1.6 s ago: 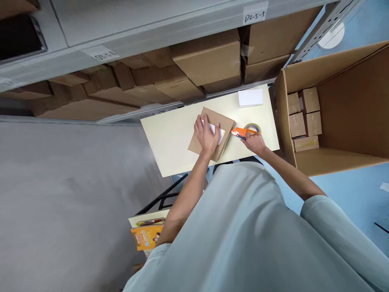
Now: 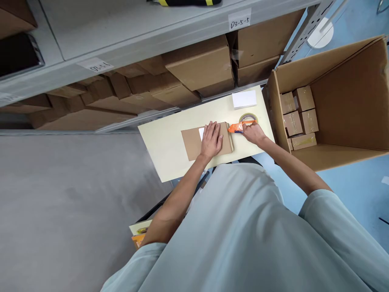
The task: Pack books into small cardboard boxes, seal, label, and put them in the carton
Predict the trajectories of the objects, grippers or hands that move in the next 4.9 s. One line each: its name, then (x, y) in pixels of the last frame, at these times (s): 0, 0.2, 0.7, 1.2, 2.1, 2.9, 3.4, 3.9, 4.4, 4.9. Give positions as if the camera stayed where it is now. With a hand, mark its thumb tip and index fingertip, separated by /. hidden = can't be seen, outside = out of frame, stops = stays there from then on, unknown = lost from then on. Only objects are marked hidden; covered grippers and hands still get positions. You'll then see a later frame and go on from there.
small cardboard box with white label: (207, 141) (206, 142) (208, 147) (210, 148) (208, 147) (208, 152) (208, 152) (208, 152) (211, 149) (210, 149)
orange and blue tape dispenser: (243, 126) (242, 133) (248, 142) (244, 135) (237, 119) outside (78, 12) (81, 8) stops
left hand: (222, 135)/(220, 124) (222, 134)/(218, 123) (230, 149)/(226, 133) (231, 155)/(230, 138) (231, 147)/(227, 131) (114, 79)/(72, 27) (118, 80)/(99, 43) (171, 139)/(169, 127) (210, 146)/(193, 131) (213, 147)/(196, 132)
right hand: (243, 132)/(246, 127) (238, 141)/(244, 136) (246, 148)/(250, 142) unknown

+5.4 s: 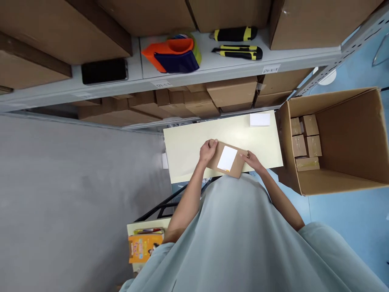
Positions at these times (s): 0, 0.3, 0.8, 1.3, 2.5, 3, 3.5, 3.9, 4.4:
small cardboard box with white label: (227, 159) (230, 144) (228, 149) (229, 154) (326, 152) (300, 134) (289, 116) stops
left hand: (216, 140)/(212, 140) (210, 139)/(210, 139) (212, 149)/(212, 145) (214, 155)/(217, 153) (307, 149)/(305, 148) (292, 135)/(287, 133) (287, 121)/(281, 119) (293, 130)/(289, 126) (267, 140)/(264, 135)
right hand: (239, 153)/(242, 151) (250, 144)/(251, 138) (243, 147)/(246, 146) (249, 158)/(252, 152) (348, 161)/(344, 158) (315, 134)/(313, 134) unknown

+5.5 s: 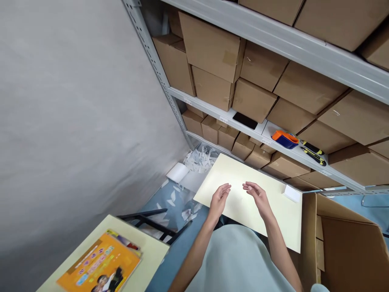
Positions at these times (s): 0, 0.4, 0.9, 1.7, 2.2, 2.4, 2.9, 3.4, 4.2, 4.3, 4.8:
left hand: (231, 189)/(230, 184) (236, 171)/(235, 167) (243, 145)/(240, 142) (242, 131)/(240, 127) (243, 130)/(241, 124) (243, 130)/(240, 124) (245, 131)/(241, 125) (244, 133)/(241, 125) stops
right hand: (249, 185)/(245, 183) (256, 161)/(252, 159) (250, 131)/(249, 123) (242, 125)/(246, 119) (240, 126)/(243, 114) (240, 126)/(243, 114) (253, 126)/(252, 118) (247, 123)/(244, 112) (253, 129)/(258, 120) (253, 130)/(258, 122) (252, 131)/(256, 124)

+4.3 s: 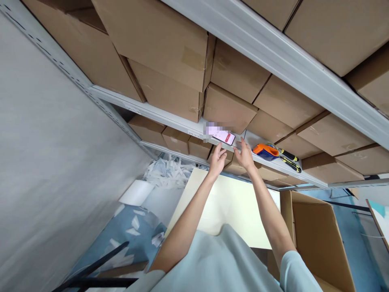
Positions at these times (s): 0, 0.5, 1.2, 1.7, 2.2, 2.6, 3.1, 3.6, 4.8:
left hand: (226, 153)/(221, 140) (226, 153)/(222, 140) (226, 197)/(227, 192) (209, 240)/(209, 243) unknown
right hand: (234, 147)/(238, 136) (234, 148)/(236, 138) (233, 201)/(232, 192) (222, 232)/(217, 219) outside unknown

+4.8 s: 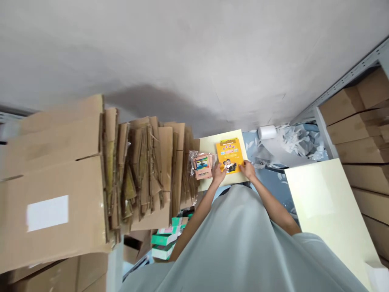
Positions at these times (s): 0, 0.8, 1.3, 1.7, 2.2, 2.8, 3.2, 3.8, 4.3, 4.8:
orange book: (230, 156) (263, 181) (337, 245) (380, 268) outside (383, 242) (382, 236) (379, 242) (380, 236) (377, 244)
right hand: (241, 165)/(242, 163) (271, 199)/(273, 198) (349, 271)/(332, 246) outside/(369, 270) outside/(388, 274) (388, 257)/(377, 250) (360, 235)/(370, 232) outside/(384, 255) (375, 254)/(367, 246) (388, 252)/(368, 237)

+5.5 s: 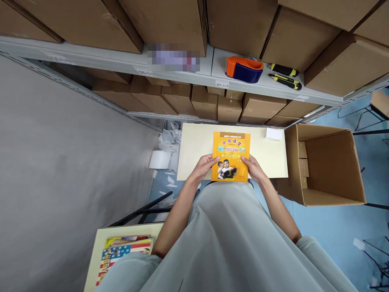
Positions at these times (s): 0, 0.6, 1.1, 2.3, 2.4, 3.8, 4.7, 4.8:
orange book: (230, 157) (232, 150) (232, 156) (233, 157) (233, 157) (242, 155) (200, 141) (194, 141)
left hand: (222, 159)/(225, 156) (236, 168)/(237, 157) (222, 157)/(225, 157) (224, 159)/(226, 157) (224, 160)/(226, 158) (227, 150)/(226, 155) (188, 148)/(186, 144) (183, 147)/(181, 144)
right hand: (241, 156)/(236, 153) (230, 152)/(230, 148) (240, 156)/(239, 153) (242, 159)/(239, 155) (242, 159)/(238, 155) (256, 149)/(252, 157) (210, 146)/(212, 140) (203, 145)/(205, 143)

